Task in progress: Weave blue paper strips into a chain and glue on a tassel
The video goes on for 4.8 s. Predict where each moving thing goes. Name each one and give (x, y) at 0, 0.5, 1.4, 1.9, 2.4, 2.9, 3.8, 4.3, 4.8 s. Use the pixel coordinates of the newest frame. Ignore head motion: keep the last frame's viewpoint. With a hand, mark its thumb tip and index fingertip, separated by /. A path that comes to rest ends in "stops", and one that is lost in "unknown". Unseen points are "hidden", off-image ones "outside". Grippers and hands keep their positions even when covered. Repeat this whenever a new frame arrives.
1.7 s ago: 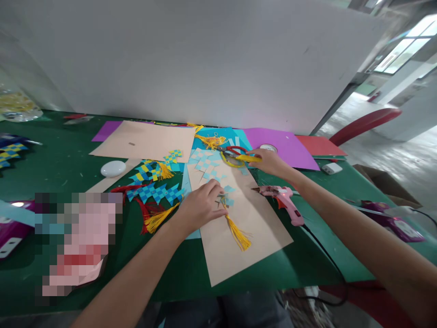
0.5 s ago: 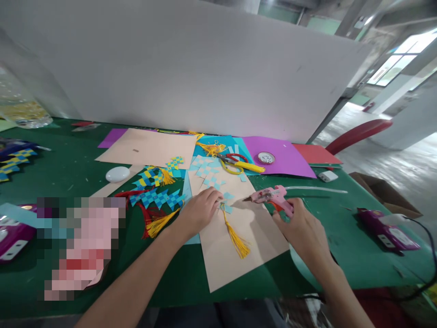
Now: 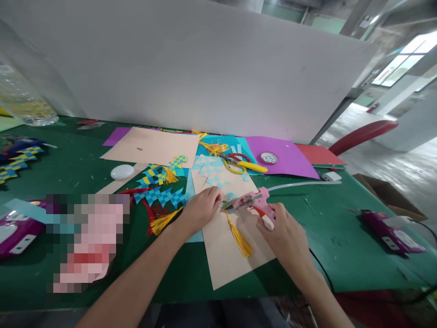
pink hot glue gun: (258, 200) (255, 199) (266, 199) (265, 200) (263, 199) (262, 200) (287, 204) stops
yellow tassel: (240, 240) (240, 240) (240, 240) (240, 240) (240, 240) (240, 240) (240, 240) (240, 240) (237, 231)
left hand: (218, 200)/(219, 204) (216, 199)/(218, 203) (217, 199)/(218, 203) (217, 199)/(218, 203) (217, 199)/(218, 203) (218, 199)/(217, 203) (222, 205)/(228, 206) (225, 208)/(228, 210) (227, 207)/(231, 207)
right hand: (263, 217)/(268, 210) (263, 218)/(267, 212) (272, 216)/(276, 208) (271, 217)/(274, 211) (270, 216)/(274, 211) (268, 216)/(272, 209) (287, 216)/(297, 213) (284, 216)/(294, 214) (244, 230)/(247, 227)

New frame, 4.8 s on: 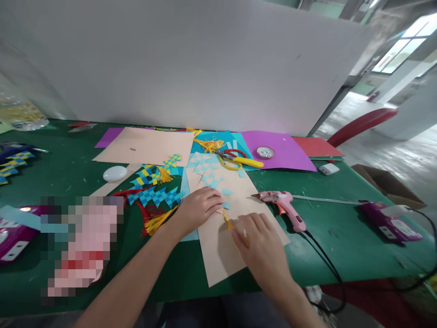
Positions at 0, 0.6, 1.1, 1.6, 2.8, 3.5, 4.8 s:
pink hot glue gun: (282, 200) (282, 200) (282, 200) (282, 200) (282, 200) (282, 199) (281, 185)
yellow tassel: (232, 229) hidden hidden (226, 218) (234, 234) (237, 241) (237, 238)
left hand: (221, 205)/(225, 205) (222, 206)/(226, 205) (222, 207)/(224, 207) (223, 212)/(223, 211) (222, 231)/(228, 208) (231, 231)/(236, 205) (222, 214)/(218, 189)
right hand: (238, 227)/(241, 224) (235, 218)/(234, 224) (237, 218)/(236, 221) (234, 225)/(232, 228) (235, 242)/(229, 221) (288, 213)/(296, 211) (284, 169)/(291, 168)

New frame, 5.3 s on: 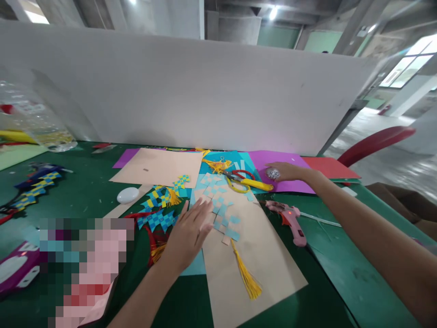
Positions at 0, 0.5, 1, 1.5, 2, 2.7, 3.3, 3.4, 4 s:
light blue and peach woven paper chain: (220, 206) (222, 214) (224, 221) (225, 222) (225, 217) (222, 203) (238, 253) (239, 260) (239, 260)
yellow tassel: (247, 276) (258, 291) (270, 306) (248, 320) (241, 309) (236, 283) outside stops
small round dish of googly eyes: (273, 173) (262, 179) (231, 198) (235, 198) (259, 248) (286, 285) (295, 289) (294, 286) (259, 243)
left hand: (212, 225)/(215, 204) (226, 259)/(229, 234) (263, 297)/(275, 282) (245, 309)/(257, 299) (214, 187)/(211, 175) (218, 163)/(217, 162) (229, 199)/(227, 186) (230, 200)/(230, 187) (217, 210)/(219, 193)
right hand: (276, 179)/(263, 166) (263, 188)/(250, 167) (237, 209)/(218, 185) (240, 208)/(222, 183) (276, 261)/(243, 229) (310, 313)/(267, 259) (315, 318)/(277, 264) (314, 313)/(278, 260) (270, 260)/(245, 225)

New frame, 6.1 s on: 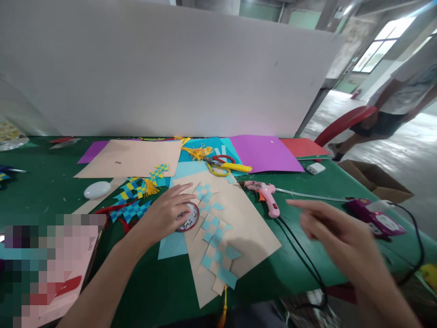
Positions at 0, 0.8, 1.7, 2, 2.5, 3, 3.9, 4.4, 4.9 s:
pink hot glue gun: (266, 191) (254, 179) (232, 179) (232, 179) (231, 179) (241, 175) (247, 194) (250, 195) (251, 194)
left hand: (190, 211)/(193, 214) (201, 211)/(202, 198) (181, 196)/(182, 196) (180, 195)/(183, 194) (201, 211)/(202, 199) (197, 206)/(200, 193) (153, 206)/(159, 207) (161, 209)/(163, 216) (165, 211)/(164, 217)
right hand: (294, 213)/(284, 205) (252, 192)/(261, 187) (232, 189)/(239, 185) (232, 189)/(239, 185) (232, 190)/(238, 183) (237, 188)/(248, 182) (247, 202)/(252, 194) (258, 208)/(261, 198) (261, 210)/(263, 200)

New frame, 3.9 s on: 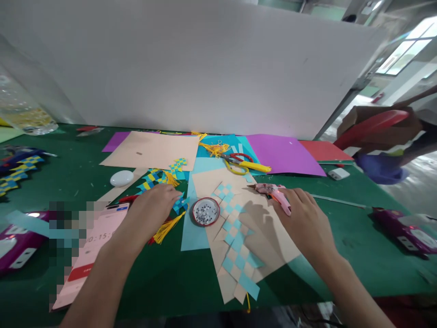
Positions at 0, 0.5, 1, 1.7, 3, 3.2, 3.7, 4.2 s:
pink hot glue gun: (274, 192) (277, 194) (279, 193) (292, 216) stops
tiny googly eye: hidden hidden hidden (253, 217) (248, 218) (264, 190) (229, 170) (226, 179)
left hand: (177, 196)/(181, 199) (184, 201)/(185, 207) (188, 202)/(188, 208) (252, 214)/(251, 215) (246, 216)/(245, 215) (271, 246)/(272, 244) (225, 187)/(230, 180) (225, 191)/(230, 184)
right hand: (274, 201)/(278, 193) (286, 208)/(288, 198) (289, 210)/(291, 201) (260, 219)/(251, 217) (256, 213)/(253, 223) (263, 192)/(265, 201) (233, 167)/(233, 173) (231, 176)/(228, 183)

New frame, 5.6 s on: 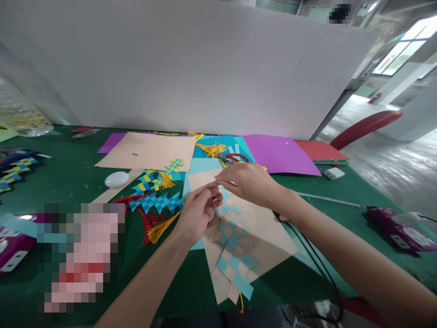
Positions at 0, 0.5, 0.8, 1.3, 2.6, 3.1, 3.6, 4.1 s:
left hand: (218, 188)/(221, 185) (219, 194)/(226, 183) (221, 194)/(227, 184) (222, 196)/(227, 185) (240, 235)/(248, 224) stops
right hand: (221, 181)/(220, 186) (226, 178)/(224, 184) (229, 179)/(225, 183) (230, 181)/(227, 183) (224, 183)/(222, 185) (228, 177)/(223, 181) (233, 177)/(222, 175) (229, 183)/(220, 183)

